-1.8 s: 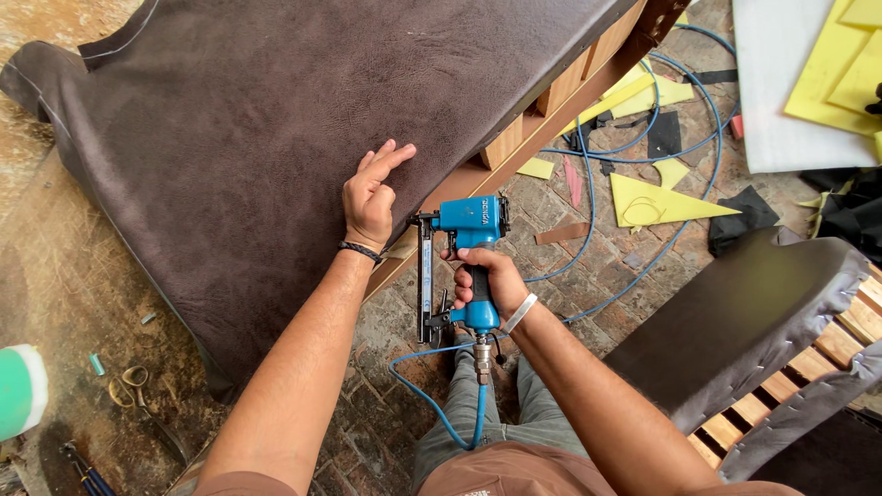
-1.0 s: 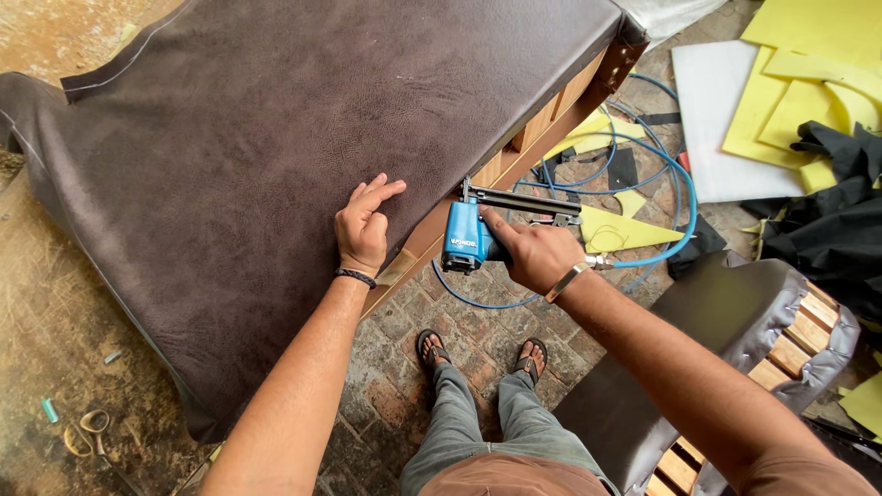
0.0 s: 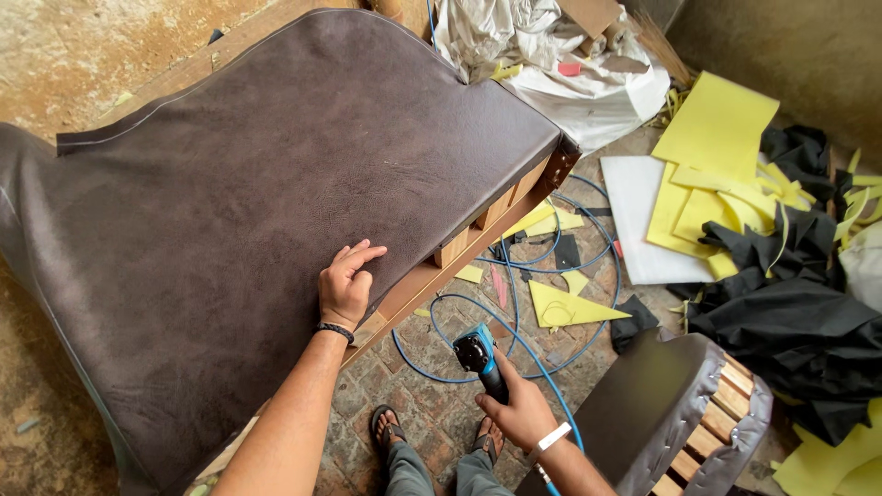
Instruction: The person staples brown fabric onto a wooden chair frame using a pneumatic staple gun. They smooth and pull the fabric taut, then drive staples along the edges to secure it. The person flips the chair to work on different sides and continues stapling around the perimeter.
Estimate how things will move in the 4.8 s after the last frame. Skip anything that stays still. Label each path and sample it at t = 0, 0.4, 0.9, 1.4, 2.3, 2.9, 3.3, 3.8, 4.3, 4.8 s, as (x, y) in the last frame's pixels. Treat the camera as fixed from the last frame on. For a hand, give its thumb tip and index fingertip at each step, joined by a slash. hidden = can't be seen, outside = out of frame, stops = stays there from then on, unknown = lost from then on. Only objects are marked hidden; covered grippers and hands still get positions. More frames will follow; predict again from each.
blue pneumatic staple gun: (484, 361) (467, 363) (450, 359) (417, 306) (430, 231) (430, 231) (430, 231) (430, 231) (422, 268) (339, 401)
wooden chair frame covered in brown fabric: (283, 214) (283, 214) (333, 225) (409, 195) (352, 226) (321, 225) (344, 227) (388, 226) stops
left hand: (362, 269)/(381, 245) (289, 335)/(262, 304) (211, 437)/(242, 429) (563, 413)/(535, 345) (224, 334)/(227, 341) (234, 346)/(236, 342) (262, 289)/(258, 254) (300, 344)/(305, 297) (305, 346)/(305, 291) (301, 346)/(307, 289)
right hand: (480, 399)/(495, 346) (475, 409)/(475, 341) (456, 408)/(453, 337) (427, 348)/(391, 306) (297, 323)/(300, 318) (291, 339)/(303, 340) (306, 345)/(315, 348) (386, 321)/(379, 313) (418, 311)/(422, 250) (347, 428)/(337, 371)

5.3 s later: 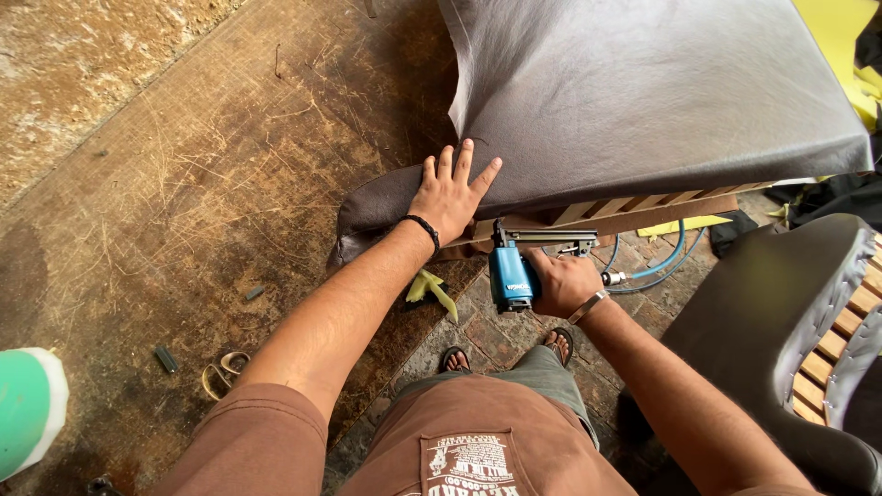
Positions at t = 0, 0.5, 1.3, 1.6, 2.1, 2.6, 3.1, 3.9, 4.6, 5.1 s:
blue pneumatic staple gun: (531, 269) (525, 276) (569, 140) stops
wooden chair frame covered in brown fabric: (634, 69) (634, 69) (588, 60) (567, 76) (582, 83) (607, 88) (599, 82) (582, 74) (594, 74) (584, 83)
left hand: (466, 201)/(498, 157) (457, 196)/(496, 155) (351, 257)/(353, 252) (367, 229)/(374, 232) (364, 250)/(375, 256) (427, 204)/(427, 174) (393, 278)/(373, 218) (402, 251)/(407, 237) (420, 250)/(414, 257) (390, 226)/(393, 234)
right hand: (533, 296)/(526, 248) (530, 295)/(517, 251) (449, 266)/(448, 253) (418, 224)/(421, 243) (419, 241)/(418, 257) (434, 266)/(432, 275) (426, 269)/(424, 277) (452, 231)/(447, 218) (455, 246)/(457, 245) (450, 246)/(451, 245)

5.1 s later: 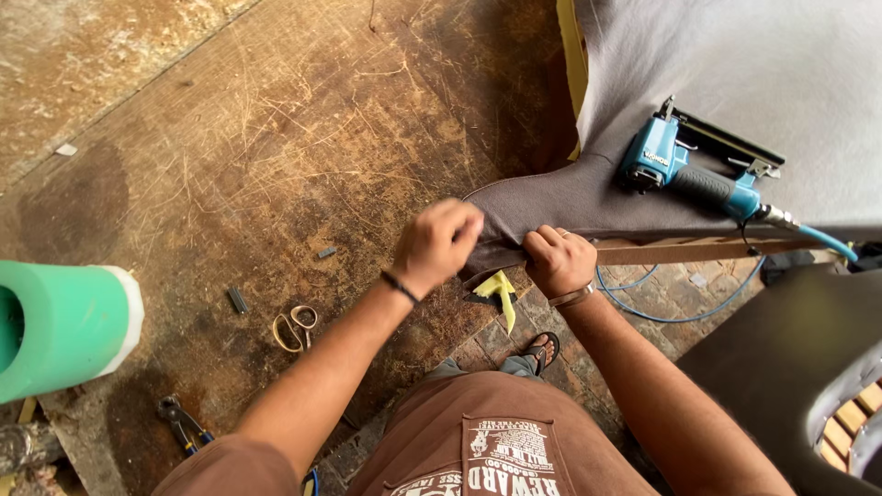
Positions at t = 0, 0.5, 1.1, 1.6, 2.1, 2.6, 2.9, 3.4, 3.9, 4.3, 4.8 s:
blue pneumatic staple gun: (692, 165) (692, 165) (675, 201) (555, 314) (538, 314) (530, 316) (500, 311) (498, 314) (614, 345) (614, 328) (606, 324)
wooden chair frame covered in brown fabric: (730, 103) (731, 192) stops
left hand: (480, 219)/(479, 226) (538, 244)/(556, 193) (520, 252)/(558, 198) (523, 255)/(564, 201) (513, 258)/(554, 205) (477, 247)/(517, 205) (436, 244)/(523, 209) (438, 255)/(507, 204) (582, 244)/(613, 202) (556, 255)/(624, 214) (553, 251)/(624, 213)
right hand: (531, 247)/(535, 249) (531, 265)/(532, 264) (633, 238)/(680, 196) (540, 337)/(559, 299) (524, 330)/(543, 300) (517, 333)/(536, 301) (502, 331)/(504, 290) (496, 332)/(502, 292) (609, 336)/(590, 337) (607, 318)/(580, 301) (595, 308)/(575, 301)

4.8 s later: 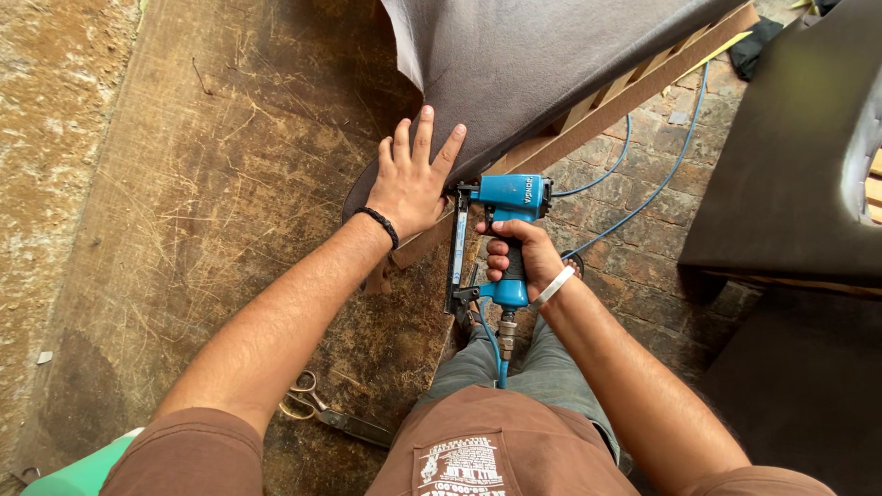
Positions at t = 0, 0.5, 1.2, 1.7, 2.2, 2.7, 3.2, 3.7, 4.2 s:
blue pneumatic staple gun: (502, 231) (490, 239) (480, 247) (473, 254) (434, 268) (413, 269) (452, 275) (601, 206) (634, 82)
left hand: (440, 195)/(459, 124) (418, 222)/(443, 151) (412, 219)/(430, 147) (392, 167)/(403, 140) (400, 211)/(405, 154) (400, 197)/(402, 153) (410, 197)/(391, 145) (536, 61)/(522, 6) (519, 61)/(507, 11)
right hand: (496, 221)/(481, 226) (480, 255)/(477, 235) (466, 265)/(466, 250) (464, 276)/(461, 262) (446, 312)/(442, 249) (421, 303)/(414, 243) (459, 308)/(458, 253) (582, 204)/(591, 206) (611, 66)/(607, 75)

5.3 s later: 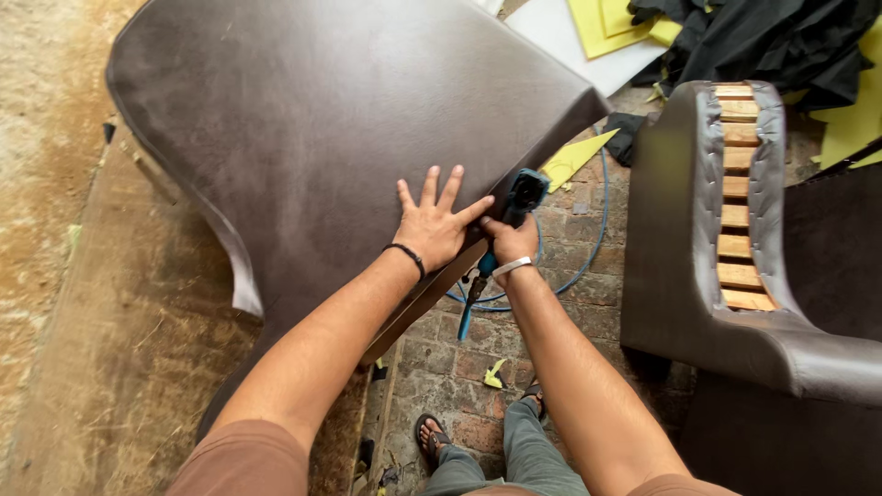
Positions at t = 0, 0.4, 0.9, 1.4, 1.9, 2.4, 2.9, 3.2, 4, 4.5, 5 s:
blue pneumatic staple gun: (514, 214) (511, 281) (508, 274) (475, 293) (456, 328) (463, 331) (489, 299) (526, 271) (578, 246) (551, 309) (539, 294)
wooden chair frame covered in brown fabric: (345, 138) (345, 138) (345, 138) (345, 138) (345, 138) (345, 138) (288, 169) (272, 167) (307, 158) stops
left hand: (459, 227)/(490, 197) (460, 223)/(477, 202) (466, 238)/(474, 188) (427, 266)/(424, 211) (400, 306)/(397, 250) (378, 312)/(355, 265) (260, 349)/(239, 301) (312, 257)/(286, 218) (499, 242)/(515, 201) (512, 233)/(540, 194) (508, 246)/(539, 199)
right hand: (485, 220)/(501, 208) (500, 290)/(506, 286) (496, 284)/(490, 271) (466, 312)/(463, 295) (443, 347)/(445, 325) (451, 347)/(450, 325) (477, 306)/(478, 309) (501, 264)/(514, 263) (539, 236)/(562, 229) (528, 308)/(530, 312) (519, 300)/(519, 283)

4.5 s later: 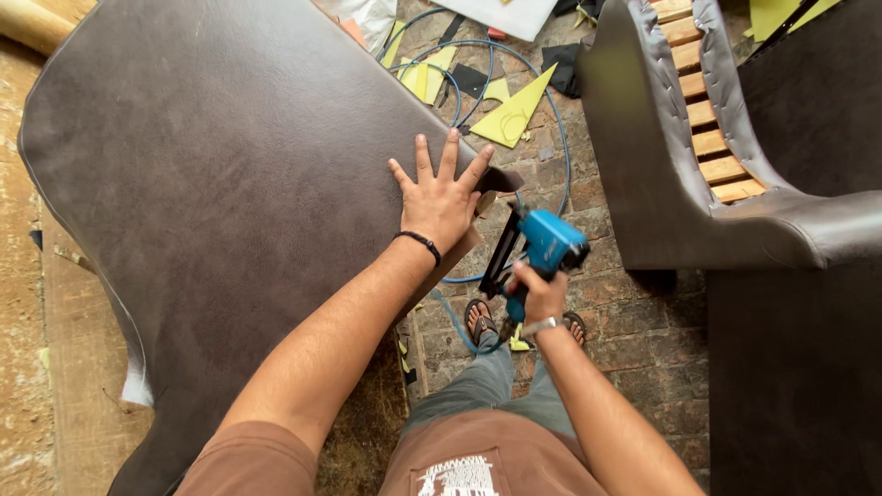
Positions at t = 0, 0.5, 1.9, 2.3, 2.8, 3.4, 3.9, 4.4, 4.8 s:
blue pneumatic staple gun: (537, 258) (521, 246) (468, 310) (467, 313) (516, 279) (546, 192) (523, 170) (529, 165) (537, 169)
wooden chair frame covered in brown fabric: (241, 186) (241, 186) (241, 186) (241, 186) (225, 179) (219, 206) (257, 229) stops
left hand: (475, 197)/(487, 150) (475, 212)/(488, 154) (388, 269)/(384, 227) (396, 264)/(392, 222) (475, 194)/(481, 159) (470, 175)/(446, 132) (467, 168)/(442, 124) (467, 168)/(443, 122) (447, 171)/(429, 132)
right hand: (516, 264)/(519, 268) (504, 258)/(499, 243) (458, 332)/(457, 309) (458, 337)/(463, 327) (500, 297)/(504, 274) (537, 205)/(546, 206) (522, 176)/(509, 184) (527, 171)/(513, 178) (536, 177)/(522, 188)

